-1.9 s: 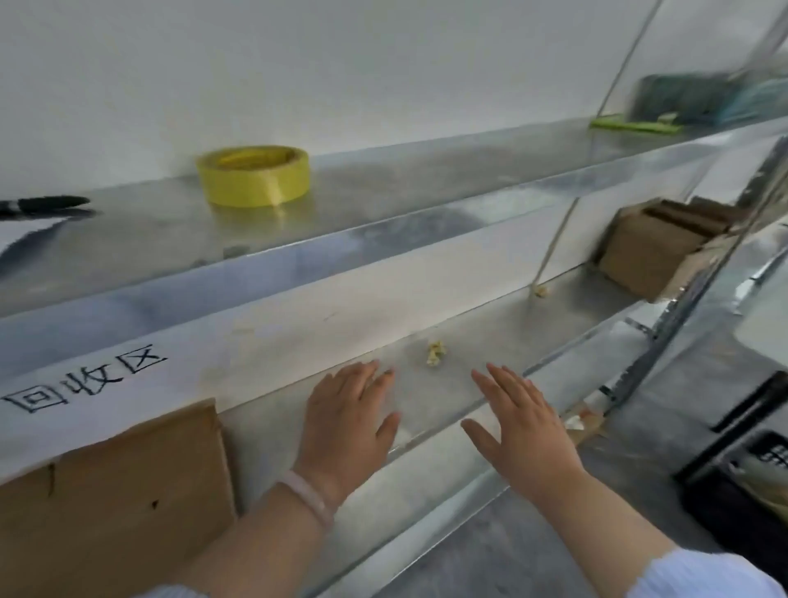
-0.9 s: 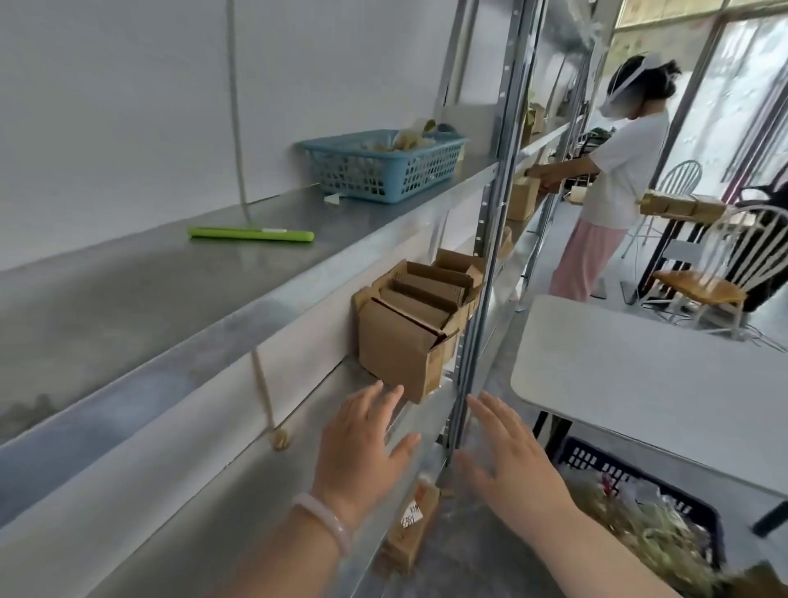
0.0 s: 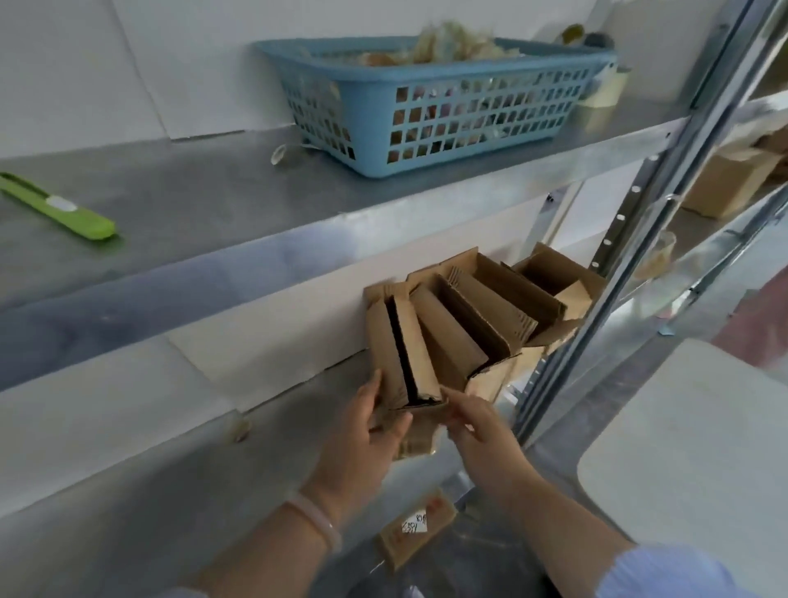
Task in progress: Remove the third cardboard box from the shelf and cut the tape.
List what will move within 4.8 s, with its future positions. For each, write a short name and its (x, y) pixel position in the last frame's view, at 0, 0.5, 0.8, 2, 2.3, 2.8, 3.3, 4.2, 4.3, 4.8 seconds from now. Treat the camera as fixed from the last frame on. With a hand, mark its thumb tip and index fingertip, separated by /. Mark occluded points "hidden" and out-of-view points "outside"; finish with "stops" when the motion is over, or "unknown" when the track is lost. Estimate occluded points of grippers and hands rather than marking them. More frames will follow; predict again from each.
small cardboard box with white shipping label: (404, 364) (359, 394) (357, 404) (300, 441) (302, 439) (300, 439) (309, 432) stops
left hand: (416, 411)/(391, 366) (361, 437)/(342, 395) (333, 464)/(316, 432) (224, 492)/(229, 490) (229, 496)/(239, 502) (239, 447)/(214, 413) (290, 409)/(275, 386) (292, 408)/(282, 382) stops
right hand: (452, 420)/(432, 389) (390, 431)/(366, 401) (373, 417)/(397, 399) (287, 451)/(266, 429) (289, 452)/(267, 429) (292, 445)/(270, 425) (346, 414)/(341, 400) (371, 398)/(366, 397) (368, 397)/(368, 398) (374, 401)/(371, 404)

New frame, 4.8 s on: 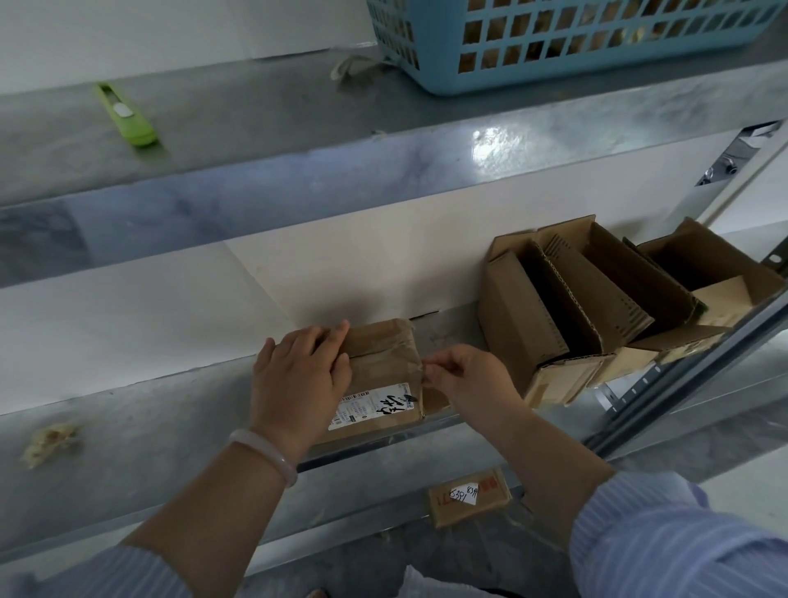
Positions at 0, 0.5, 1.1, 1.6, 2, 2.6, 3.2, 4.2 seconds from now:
small cardboard box with white shipping label: (363, 379) (363, 377) (363, 380) (363, 381) (364, 380) (363, 381) (343, 381) (344, 384)
left hand: (342, 353)/(341, 328) (340, 353)/(341, 328) (358, 358)/(343, 323) (367, 363)/(344, 321) (368, 362)/(344, 324) (368, 363)/(344, 320) (284, 400)/(300, 394) (273, 404)/(277, 414)
right hand: (426, 366)/(421, 368) (419, 365)/(414, 360) (426, 366)/(420, 368) (428, 369)/(426, 380) (425, 378)/(417, 371) (428, 360)/(423, 368) (339, 386)/(342, 344) (324, 392)/(310, 356)

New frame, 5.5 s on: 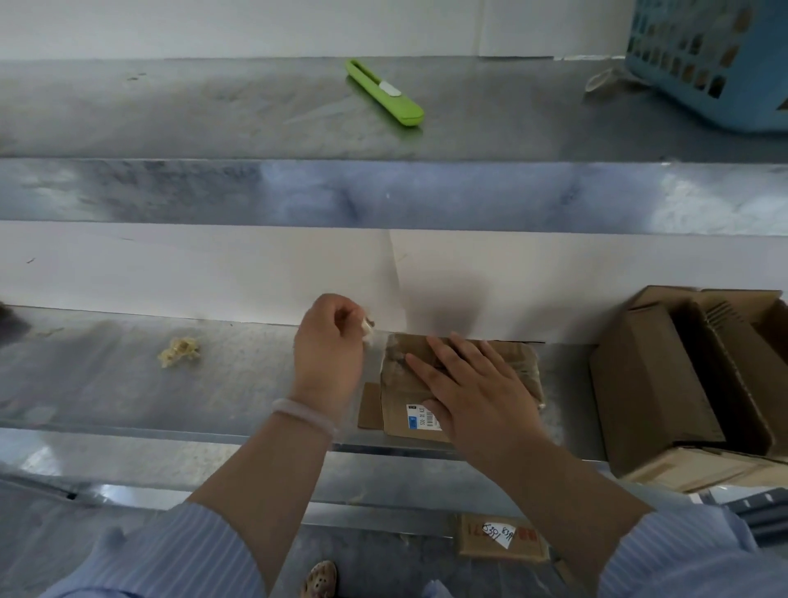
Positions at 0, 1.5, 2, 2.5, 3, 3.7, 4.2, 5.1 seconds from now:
left hand: (355, 309)/(363, 314) (382, 328)/(394, 323) (388, 322)/(391, 324) (380, 332)/(393, 333) (382, 352)/(386, 347) (381, 359)/(391, 353) (375, 367)/(374, 366) (420, 360)/(422, 327)
right hand: (429, 395)/(420, 357) (429, 394)/(421, 358) (429, 392)/(421, 358) (428, 397)/(418, 359) (430, 401)/(415, 362) (429, 400)/(415, 361) (429, 399)/(415, 362) (437, 398)/(435, 375)

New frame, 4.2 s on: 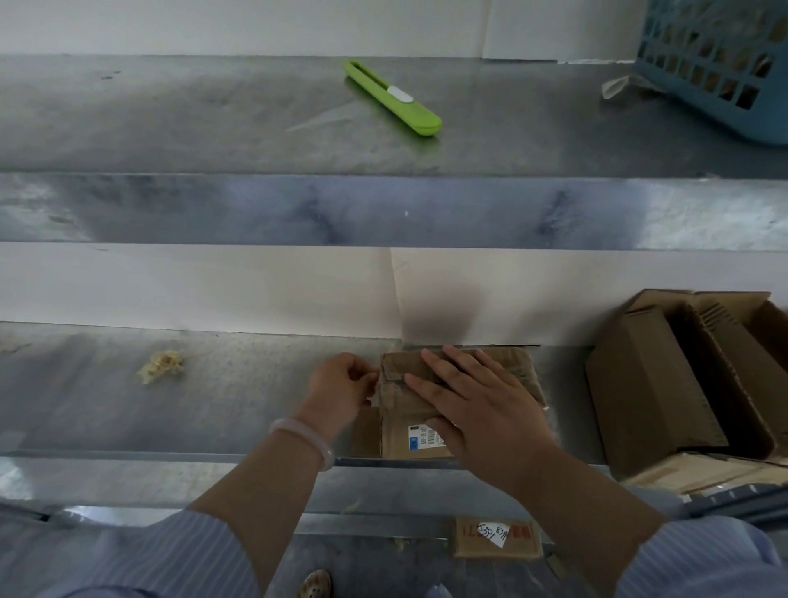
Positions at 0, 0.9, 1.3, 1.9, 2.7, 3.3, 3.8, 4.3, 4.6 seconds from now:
small cardboard box with white shipping label: (451, 403) (449, 402) (471, 401) (455, 395) (451, 390) (453, 383) (491, 391) stops
left hand: (372, 377)/(372, 377) (424, 373)/(423, 337) (466, 383)/(473, 340) (410, 364)/(404, 340) (388, 380)/(397, 360) (505, 383)/(503, 317) (536, 388)/(521, 327) (531, 379)/(521, 326) (529, 379)/(518, 329)
right hand: (432, 412)/(416, 373) (441, 411)/(438, 387) (533, 397)/(523, 402) (444, 406)/(444, 366) (449, 392)/(441, 362) (504, 363)/(510, 340) (554, 375)/(558, 357) (552, 357)/(536, 354) (555, 358)/(549, 361)

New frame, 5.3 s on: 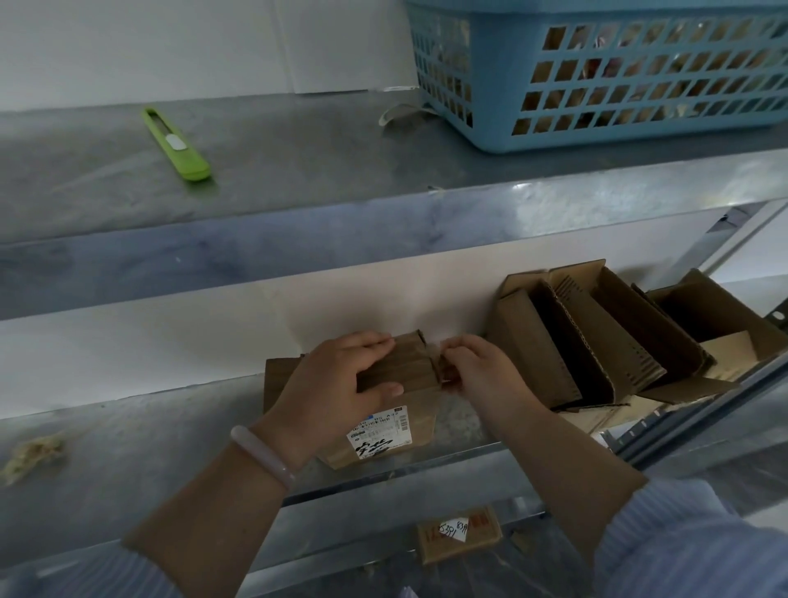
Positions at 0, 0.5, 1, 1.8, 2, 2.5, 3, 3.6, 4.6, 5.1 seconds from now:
small cardboard box with white shipping label: (376, 399) (386, 389) (345, 424) (341, 427) (345, 419) (344, 427) (343, 428) (341, 427) (349, 420) (358, 419)
left hand: (402, 383)/(397, 331) (390, 397)/(366, 320) (327, 454)/(317, 377) (315, 456)/(301, 409) (314, 456)/(300, 408) (315, 458)/(299, 405) (323, 435)/(309, 391) (323, 435)/(318, 397) (322, 437)/(314, 387) (356, 407)/(350, 375)
right hand: (444, 350)/(431, 353) (429, 319)/(420, 328) (343, 370)/(344, 367) (330, 371)/(328, 366) (304, 419)/(301, 413) (343, 357)/(340, 360) (340, 393)/(327, 371) (345, 376)/(354, 379) (387, 341)/(394, 349) (368, 378)/(383, 376)

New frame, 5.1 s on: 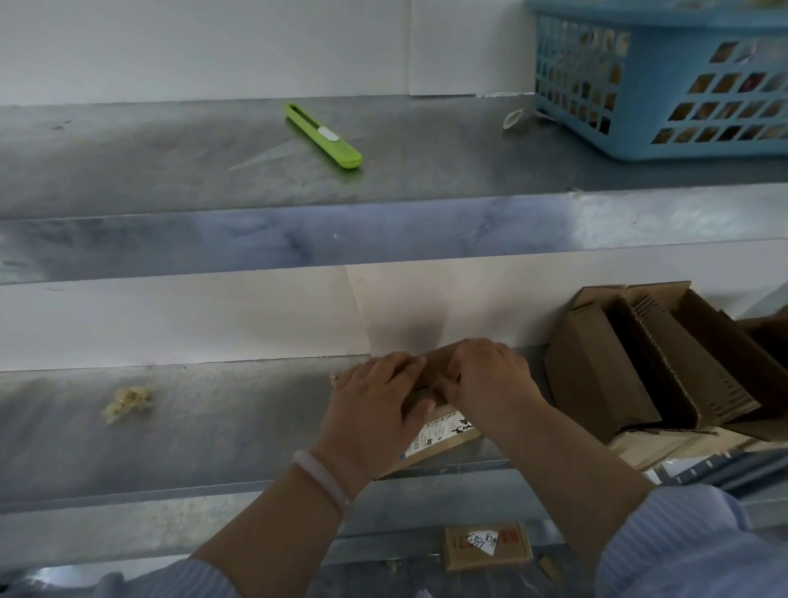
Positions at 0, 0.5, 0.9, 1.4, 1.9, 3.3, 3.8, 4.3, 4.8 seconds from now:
small cardboard box with white shipping label: (425, 409) (439, 407) stops
left hand: (427, 397)/(419, 367) (427, 398)/(418, 367) (428, 399)/(419, 368) (426, 397)/(417, 369) (427, 396)/(422, 361) (453, 388)/(451, 370) (453, 394)/(448, 372) (452, 402)/(449, 380) (451, 401)/(449, 381)
right hand: (436, 372)/(450, 372) (522, 336)/(524, 339) (478, 365)/(492, 352) (500, 354)/(502, 371) (517, 359)/(503, 373) (512, 381)/(514, 399) (476, 382)/(491, 363) (470, 363)/(484, 358) (490, 351)/(481, 356)

